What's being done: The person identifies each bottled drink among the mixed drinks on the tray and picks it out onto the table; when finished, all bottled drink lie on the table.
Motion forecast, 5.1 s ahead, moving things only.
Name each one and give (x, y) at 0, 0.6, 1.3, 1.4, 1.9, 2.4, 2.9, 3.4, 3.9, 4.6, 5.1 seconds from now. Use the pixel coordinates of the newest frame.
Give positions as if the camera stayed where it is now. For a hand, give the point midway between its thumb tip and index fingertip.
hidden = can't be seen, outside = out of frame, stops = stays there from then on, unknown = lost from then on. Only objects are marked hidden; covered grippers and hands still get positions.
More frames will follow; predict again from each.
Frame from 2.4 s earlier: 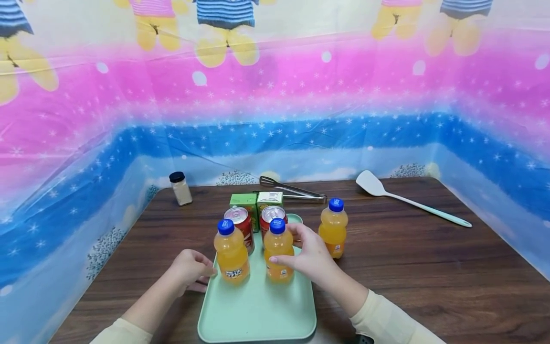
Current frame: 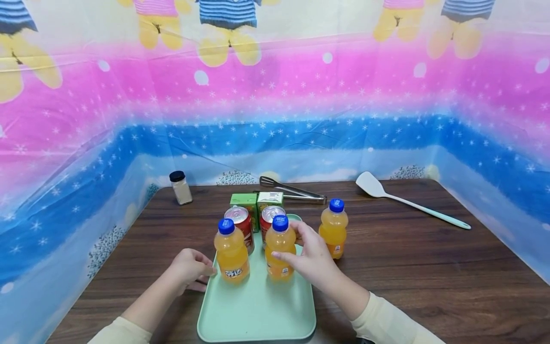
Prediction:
orange soda bottle with blue cap: (280, 249) (281, 250) (286, 252) (287, 252) (293, 258) (302, 264) (315, 272) (335, 279) (346, 284) (350, 284) (350, 281)
right hand: (273, 234) (274, 235) (278, 236) (279, 236) (285, 242) (294, 248) (308, 254) (327, 260) (337, 265) (341, 265) (342, 261)

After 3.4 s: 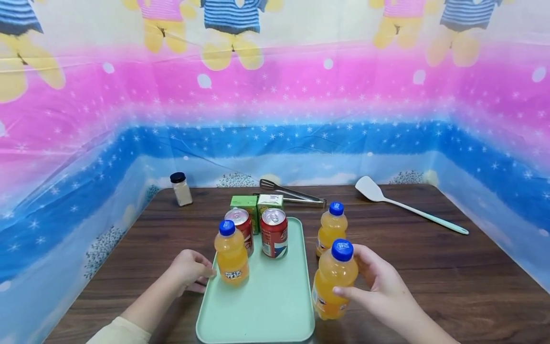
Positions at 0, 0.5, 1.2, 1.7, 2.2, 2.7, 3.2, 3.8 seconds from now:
orange soda bottle with blue cap: (334, 281) (346, 286) (350, 286) (350, 283) (351, 275) (354, 266) (364, 257) (370, 249)
right hand: (327, 262) (337, 267) (341, 267) (342, 263) (343, 257) (346, 248) (354, 240) (360, 232)

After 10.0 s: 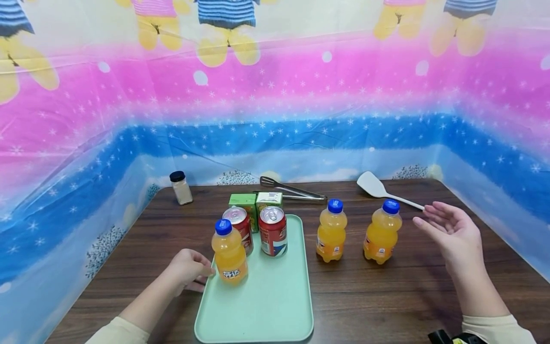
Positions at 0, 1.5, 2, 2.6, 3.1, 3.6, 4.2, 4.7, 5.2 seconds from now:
right hand: (410, 209) (353, 234) (337, 246) (329, 253) (328, 253) (325, 250) (310, 247) (293, 243) (278, 239)

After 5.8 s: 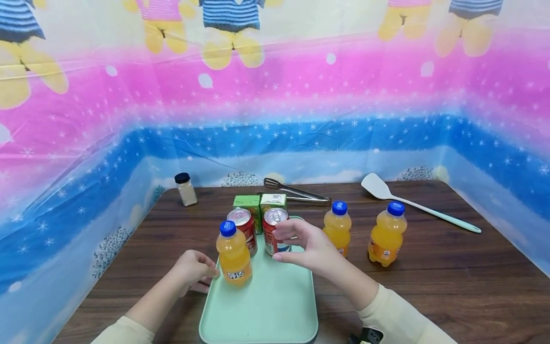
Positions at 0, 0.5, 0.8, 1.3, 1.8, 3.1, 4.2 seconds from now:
right hand: (270, 236) (263, 233) (257, 232) (246, 233) (237, 233) (229, 240) (228, 240)

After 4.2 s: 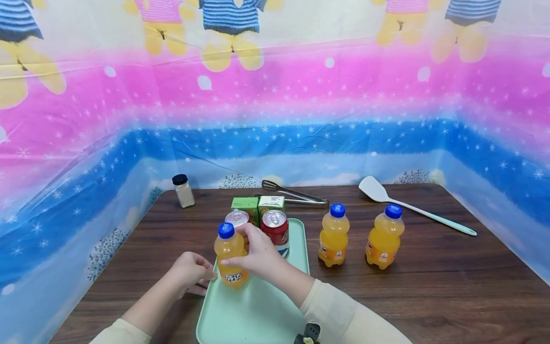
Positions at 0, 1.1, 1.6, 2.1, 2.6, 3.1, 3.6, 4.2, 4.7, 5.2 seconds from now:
orange soda bottle with blue cap: (231, 257) (231, 257) (234, 253) (233, 251) (234, 251) (238, 252) (242, 254) (249, 259) (254, 260) (260, 261)
right hand: (225, 242) (225, 241) (228, 238) (227, 235) (228, 235) (232, 236) (235, 238) (242, 240) (247, 241) (253, 242)

